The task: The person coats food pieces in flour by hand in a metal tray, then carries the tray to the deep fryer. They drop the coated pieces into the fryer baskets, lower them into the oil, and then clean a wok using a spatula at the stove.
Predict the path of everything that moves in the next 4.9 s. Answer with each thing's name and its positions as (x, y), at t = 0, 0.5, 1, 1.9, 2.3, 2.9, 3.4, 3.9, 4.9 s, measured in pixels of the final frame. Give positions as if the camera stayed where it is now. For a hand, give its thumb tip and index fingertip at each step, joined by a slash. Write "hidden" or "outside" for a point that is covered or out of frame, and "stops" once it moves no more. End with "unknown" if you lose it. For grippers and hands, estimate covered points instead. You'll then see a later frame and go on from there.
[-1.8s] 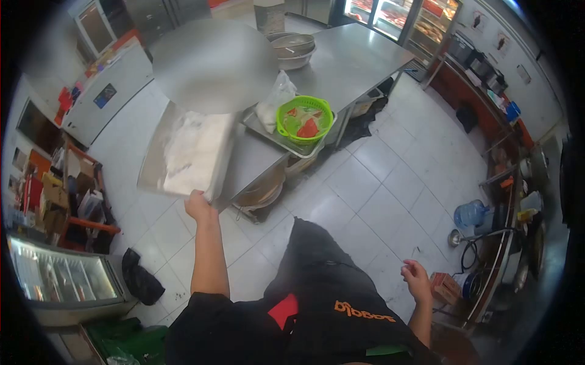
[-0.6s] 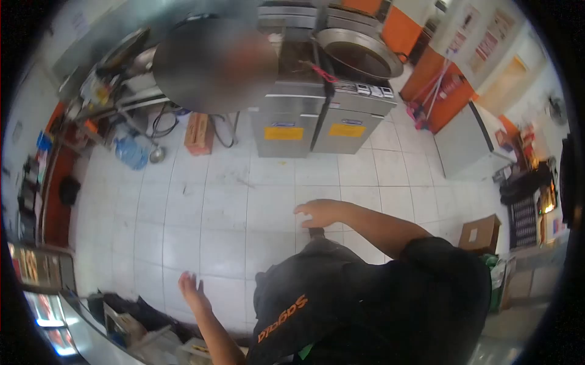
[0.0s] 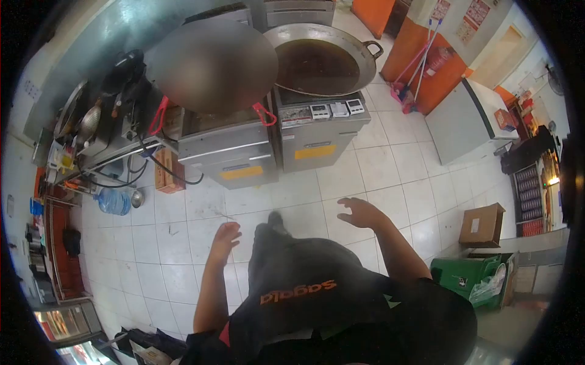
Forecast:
left hand: (235, 228)/(236, 226) (257, 104)/(262, 108) (241, 112)/(241, 114) (238, 118)/(232, 123) (242, 131)/(232, 123) (248, 126)/(234, 120) (247, 130)/(233, 125) stops
right hand: (340, 218)/(341, 203) (355, 162)/(360, 154) (361, 125)/(362, 105) (367, 127)/(363, 107) (365, 130)/(365, 107) (362, 128)/(360, 109) (362, 121)/(357, 105) (361, 117)/(356, 105) (363, 123)/(355, 108)

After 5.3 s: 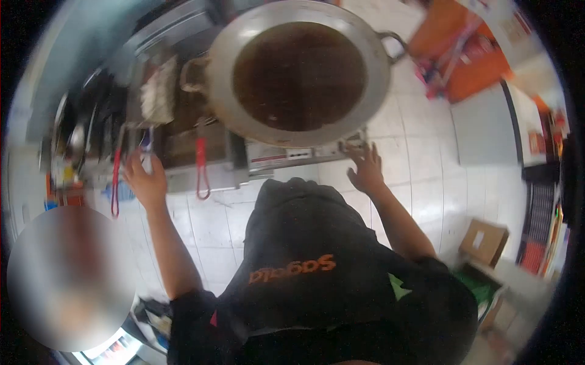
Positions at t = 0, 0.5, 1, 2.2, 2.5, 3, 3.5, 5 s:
red-handled fryer basket with coated pieces: (154, 89) (153, 93) (156, 89) (179, 99) stops
left hand: (154, 156)/(140, 145) (117, 166)/(115, 169) (122, 175)/(119, 178) (158, 152)/(153, 150) (196, 160)/(189, 153) (175, 186)/(173, 184) (231, 257)/(240, 259) (287, 328)/(296, 323)
right hand: (350, 171)/(348, 145) (350, 175)/(360, 144) (345, 176)/(357, 146) (352, 174)/(357, 144) (360, 169)/(358, 145) (362, 166)/(363, 146) (361, 166)/(362, 149) (148, 268)/(140, 263)

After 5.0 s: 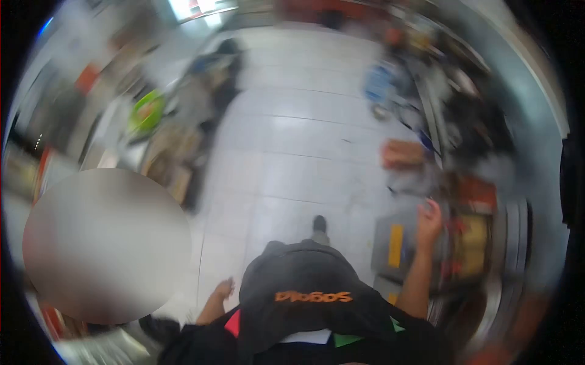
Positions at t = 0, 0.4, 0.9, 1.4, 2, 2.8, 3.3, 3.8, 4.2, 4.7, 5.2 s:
long metal spatula: (489, 132) (489, 132) (489, 132) (489, 132) (489, 132) (500, 123) (504, 124) (504, 105) (515, 106) (506, 104) (513, 95)
left hand: (231, 277)/(235, 285) (231, 236)/(236, 243) (246, 247)/(250, 257) (210, 124)/(211, 131) (271, 138)/(267, 143) (334, 103)/(329, 106) (357, 99)/(352, 102) (380, 93)/(377, 95) (384, 93)/(382, 94) (391, 89)/(388, 90) (403, 101)/(402, 102)
right hand: (419, 207)/(426, 200) (404, 134)/(409, 122) (375, 95)/(378, 84) (374, 87)/(379, 80) (466, 126)/(474, 128) (499, 143)/(502, 143) (506, 144)/(507, 144) (514, 117)/(514, 121) (537, 109)/(535, 109) (522, 113)/(521, 115) (527, 97)/(524, 99)

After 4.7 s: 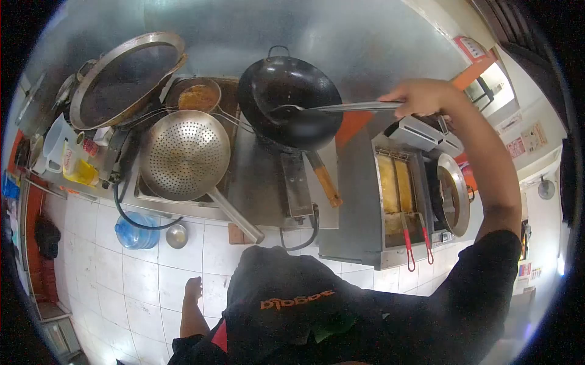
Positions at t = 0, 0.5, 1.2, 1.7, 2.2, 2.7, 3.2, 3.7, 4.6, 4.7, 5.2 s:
black wok with wooden handle: (290, 102) (290, 102) (290, 102) (290, 102) (293, 102) (301, 102) (163, 67) (132, 90) (149, 76) (152, 75) (157, 72)
long metal spatula: (336, 108) (370, 101) (340, 101) (348, 124) (343, 154) (431, 223) (368, 148) (253, 221) (204, 156) (179, 147) (144, 195)
left hand: (200, 278)/(202, 282) (214, 260)/(213, 256) (238, 254)/(237, 251) (315, 204)/(316, 204) (334, 173)/(332, 177) (325, 217)/(320, 222) (208, 259)/(202, 255) (129, 240)/(127, 235) (125, 222)/(123, 214) (127, 224)/(125, 216) (136, 222)/(135, 221)
right hand: (407, 117)/(389, 102) (428, 96)/(404, 87) (392, 118)/(378, 99) (378, 149)/(372, 136) (365, 178)/(357, 170) (441, 231)/(437, 213) (393, 205)/(396, 175) (316, 239)/(305, 218) (333, 191)/(313, 165) (320, 189)/(295, 160) (340, 206)/(303, 178)

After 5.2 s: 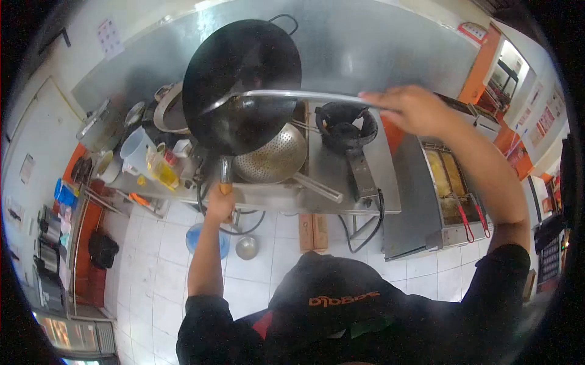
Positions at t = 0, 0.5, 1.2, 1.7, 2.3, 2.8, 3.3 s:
black wok with wooden handle: (242, 88) (234, 100) (210, 86) (207, 75) (414, 164) (491, 327) outside
long metal spatula: (297, 95) (285, 73) (310, 77) (322, 151) (433, 317) outside outside
left hand: (232, 192)/(230, 192) (253, 201)/(249, 197) (248, 187)/(246, 186) (229, 184)/(226, 174) (389, 282)/(393, 278) (430, 355)/(429, 359) outside
right hand: (387, 114)/(365, 99) (374, 101)/(347, 87) (372, 117)/(350, 91) (349, 218)/(347, 192) (426, 332)/(418, 324) outside outside

